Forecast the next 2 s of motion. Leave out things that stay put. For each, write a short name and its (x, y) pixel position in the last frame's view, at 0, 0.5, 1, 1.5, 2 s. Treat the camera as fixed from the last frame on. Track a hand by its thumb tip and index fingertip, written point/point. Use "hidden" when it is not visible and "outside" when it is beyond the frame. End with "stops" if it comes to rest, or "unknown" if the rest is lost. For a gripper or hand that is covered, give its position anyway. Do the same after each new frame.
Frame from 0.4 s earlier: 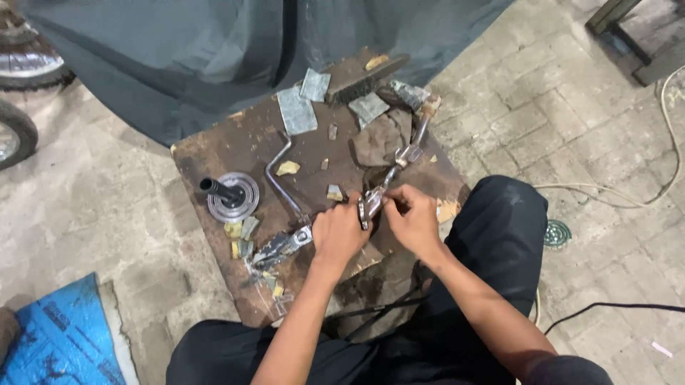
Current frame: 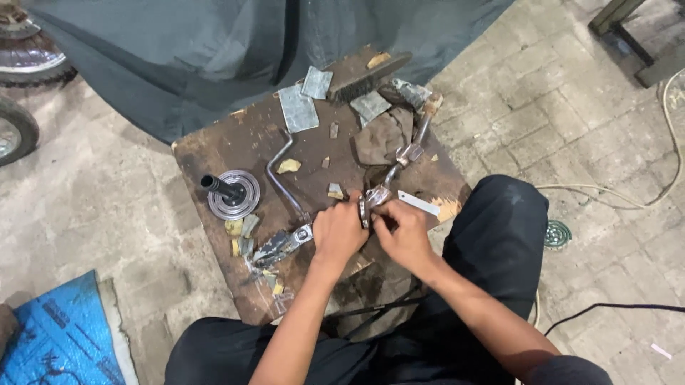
small piece of sandpaper: (375, 215) (381, 210) (387, 202) (388, 198) (383, 207)
right hand: (376, 217)/(376, 219) (380, 211)/(381, 212) (387, 206)/(388, 207) (390, 201)/(389, 204) (383, 208)/(382, 212)

